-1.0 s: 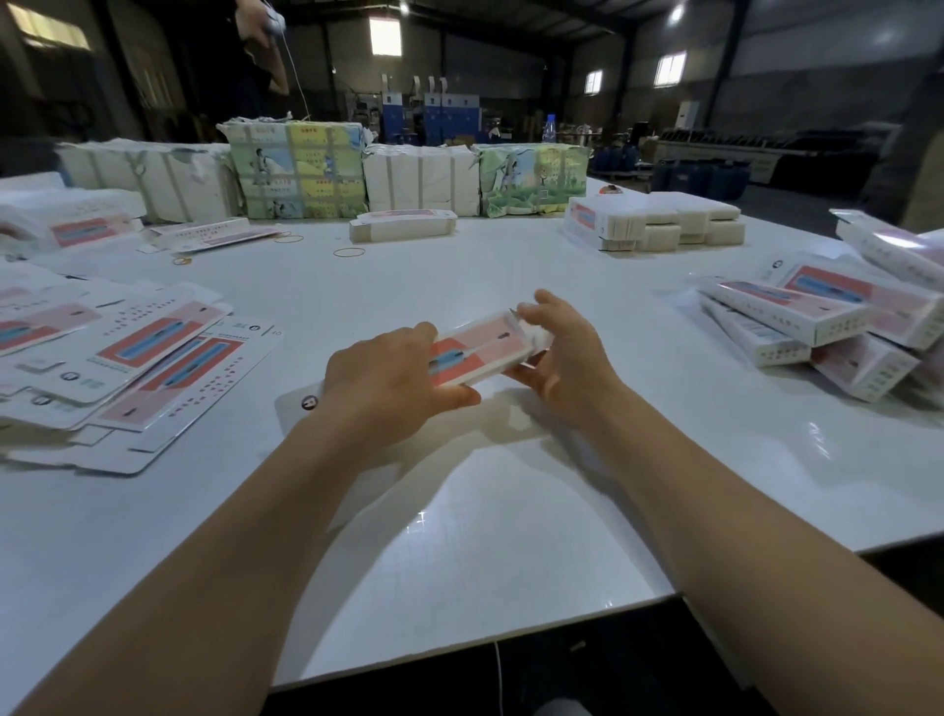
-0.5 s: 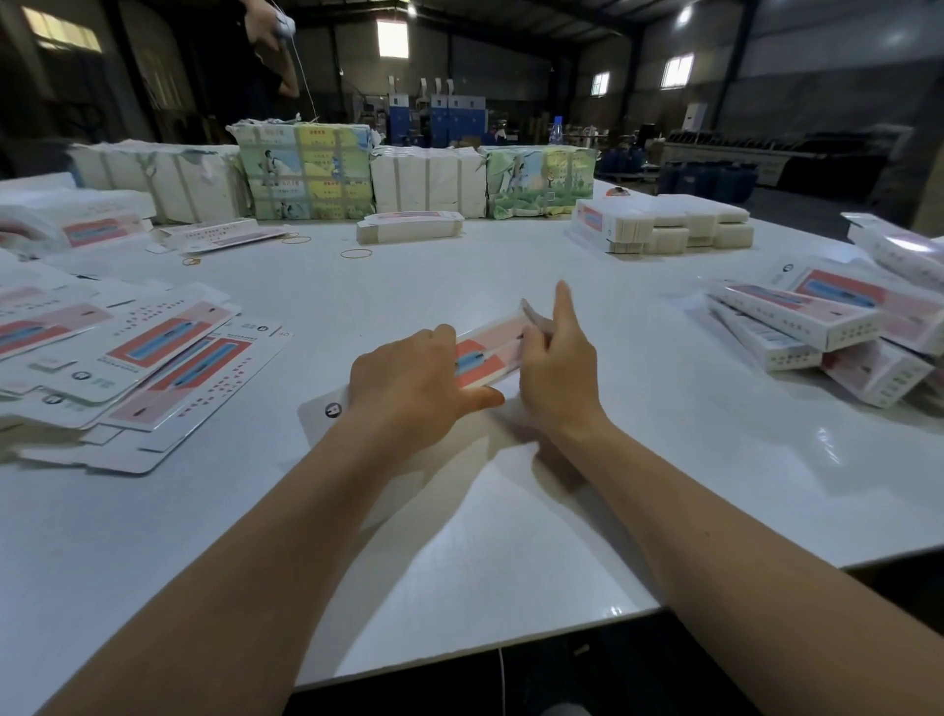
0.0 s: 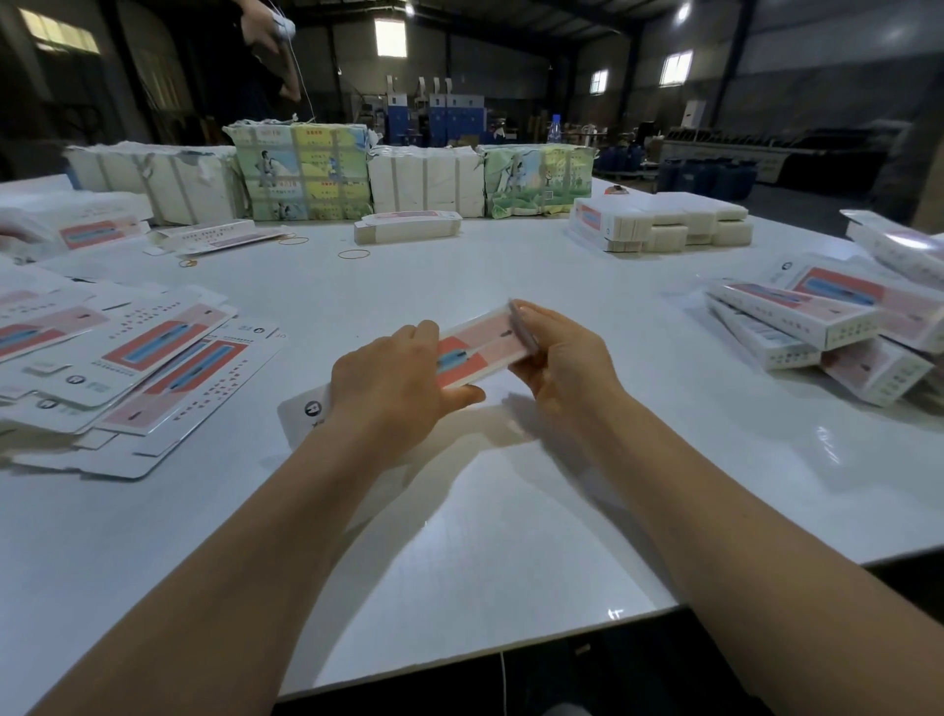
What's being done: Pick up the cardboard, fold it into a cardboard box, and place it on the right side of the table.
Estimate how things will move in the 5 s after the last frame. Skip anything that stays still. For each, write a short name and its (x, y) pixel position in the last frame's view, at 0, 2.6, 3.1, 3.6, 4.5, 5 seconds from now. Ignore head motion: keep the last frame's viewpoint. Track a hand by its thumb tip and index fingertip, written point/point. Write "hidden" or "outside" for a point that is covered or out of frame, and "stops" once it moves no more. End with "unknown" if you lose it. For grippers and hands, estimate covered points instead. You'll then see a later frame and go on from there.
white and pink cardboard box: (435, 365) (902, 287) stops
white and pink cardboard box: (136, 347) (136, 347) (136, 347) (131, 349) (507, 354) (494, 345)
left hand: (483, 380)/(435, 349) (457, 369)/(455, 359) (435, 376)/(447, 376) (172, 355)/(65, 329) (434, 350)/(445, 348) (528, 382)/(473, 281)
right hand: (512, 314)/(503, 313) (758, 255)/(749, 239) (454, 382)/(436, 372) (459, 382)/(446, 388) (620, 279)/(580, 302) (546, 296)/(524, 299)

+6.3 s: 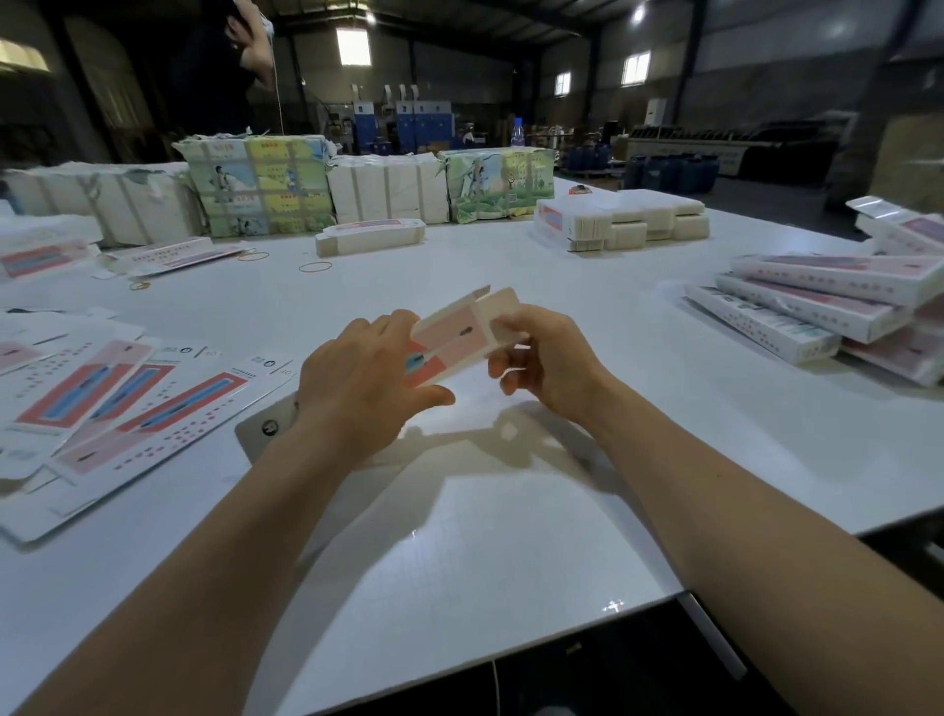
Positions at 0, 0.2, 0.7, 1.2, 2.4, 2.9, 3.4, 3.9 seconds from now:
white and pink cardboard box: (398, 369) (390, 366) (399, 372) (394, 383) (383, 381) (377, 388) (376, 386) (386, 375)
left hand: (454, 387)/(414, 323) (449, 371)/(404, 308) (463, 384)/(423, 322) (462, 383)/(421, 319) (454, 375)/(417, 303) (448, 383)/(421, 305) (452, 372)/(410, 300) (453, 359)/(405, 299)
right hand: (497, 325)/(477, 324) (500, 313)/(525, 293) (502, 338)/(468, 329) (489, 338)/(469, 286) (474, 328)/(463, 321) (487, 335)/(464, 324) (469, 342)/(454, 340) (471, 318)/(464, 320)

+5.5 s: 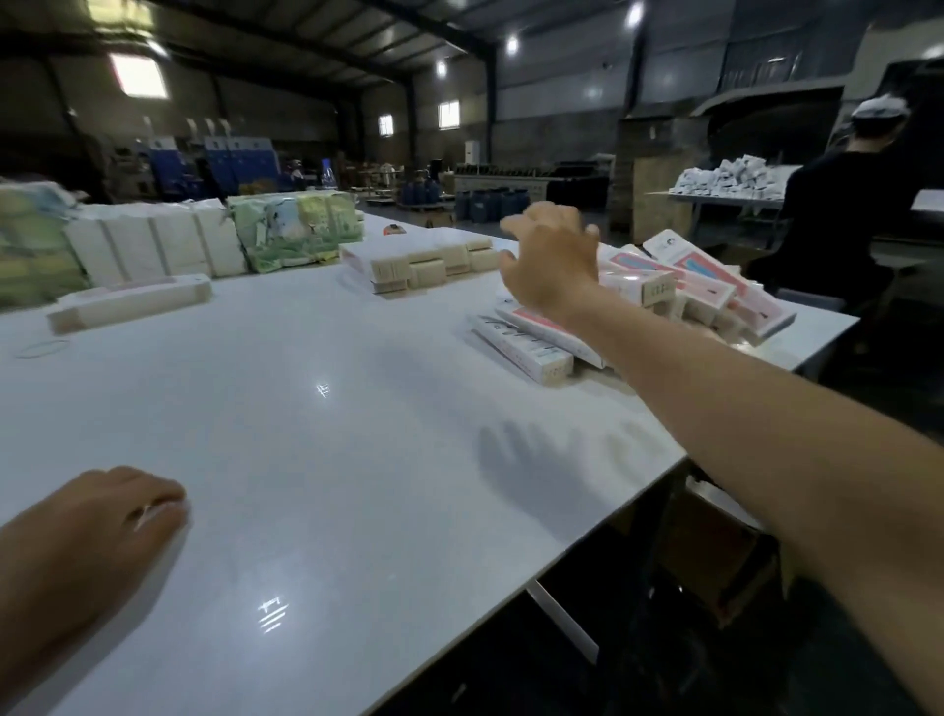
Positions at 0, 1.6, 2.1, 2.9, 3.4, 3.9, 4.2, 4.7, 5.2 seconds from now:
white and pink cardboard box: hidden outside outside (122, 511) (24, 504) outside (2, 519) (9, 506) (14, 507)
left hand: (171, 523)/(167, 523) outside outside (100, 471)/(145, 444) (166, 496)/(108, 389) (171, 530)/(113, 429) (150, 517)/(93, 449) (154, 478)/(82, 444) (157, 487)/(104, 438)
right hand: (510, 249)/(505, 227) (162, 489)/(154, 503) (152, 489)/(151, 497) (287, 336)/(227, 384) (207, 417)/(176, 399) (181, 468)/(157, 458) (209, 425)/(191, 445) (206, 414)/(169, 392) (210, 414)/(205, 349)

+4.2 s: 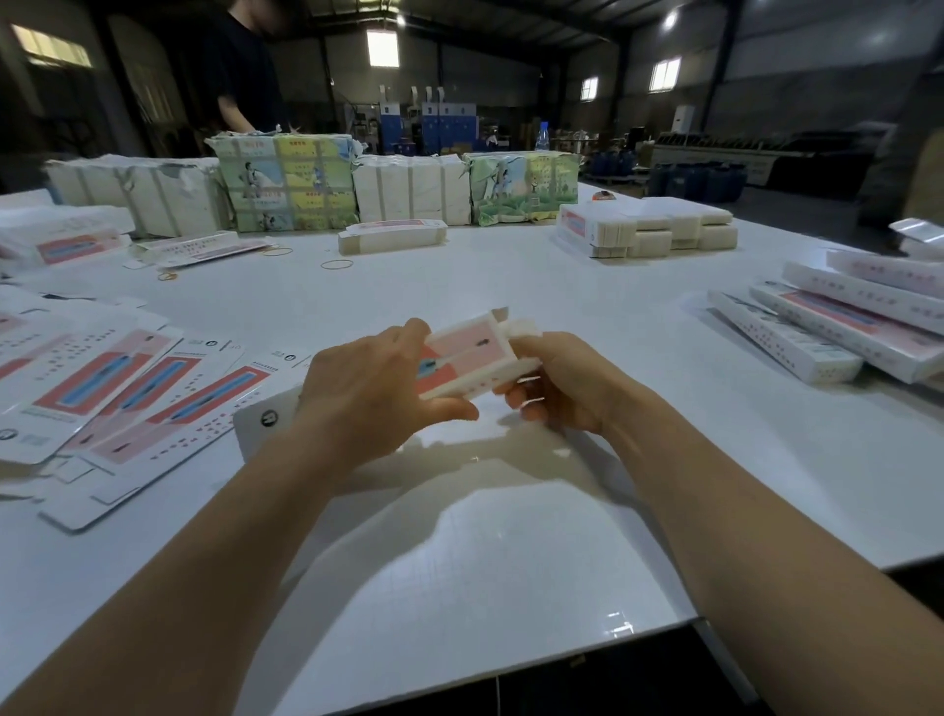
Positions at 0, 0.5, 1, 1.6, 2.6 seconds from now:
left hand: (479, 408)/(424, 344) (464, 379)/(415, 339) (469, 387)/(426, 339) (464, 383)/(421, 338) (454, 381)/(412, 326)
right hand: (500, 347)/(482, 361) (503, 336)/(479, 311) (510, 337)/(517, 279) (491, 315)/(504, 308) (498, 317)/(470, 292)

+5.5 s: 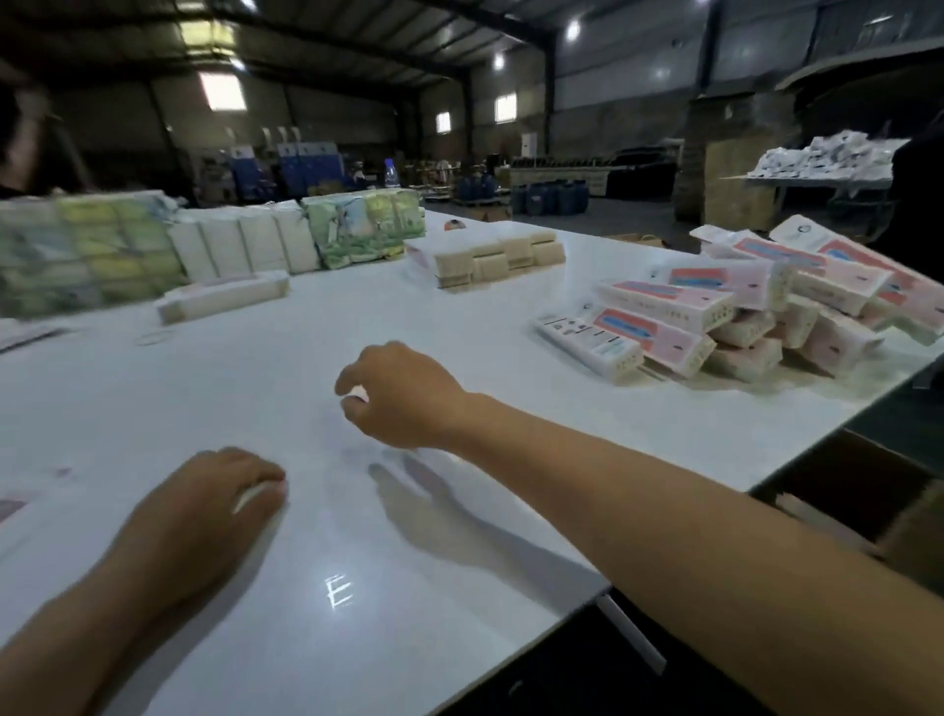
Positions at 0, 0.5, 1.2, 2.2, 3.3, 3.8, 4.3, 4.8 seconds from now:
white and pink cardboard box: outside outside outside (211, 492) (171, 485) (150, 442) (195, 463) (217, 468)

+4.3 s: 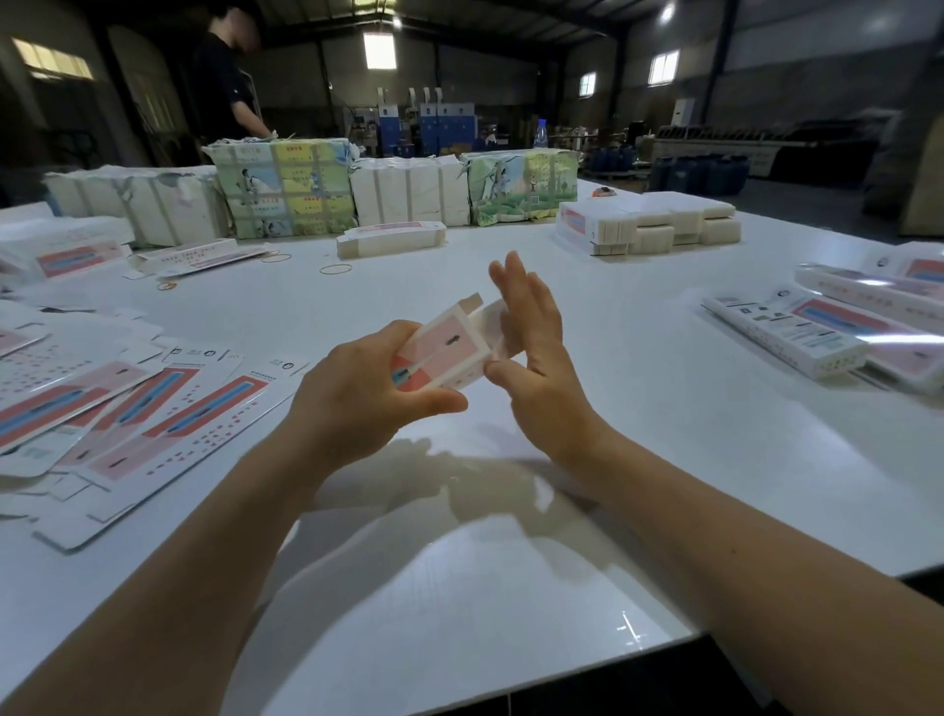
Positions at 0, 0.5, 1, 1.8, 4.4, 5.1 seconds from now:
white and pink cardboard box: (395, 376) (406, 386) (409, 389) (392, 388) (926, 269) hidden
left hand: (471, 394)/(434, 332) (485, 378)/(430, 353) (486, 382)/(439, 349) (466, 376)/(420, 327) unknown
right hand: (490, 354)/(489, 260) (484, 369)/(472, 286) (487, 332)/(487, 311) (483, 325)/(472, 312) unknown

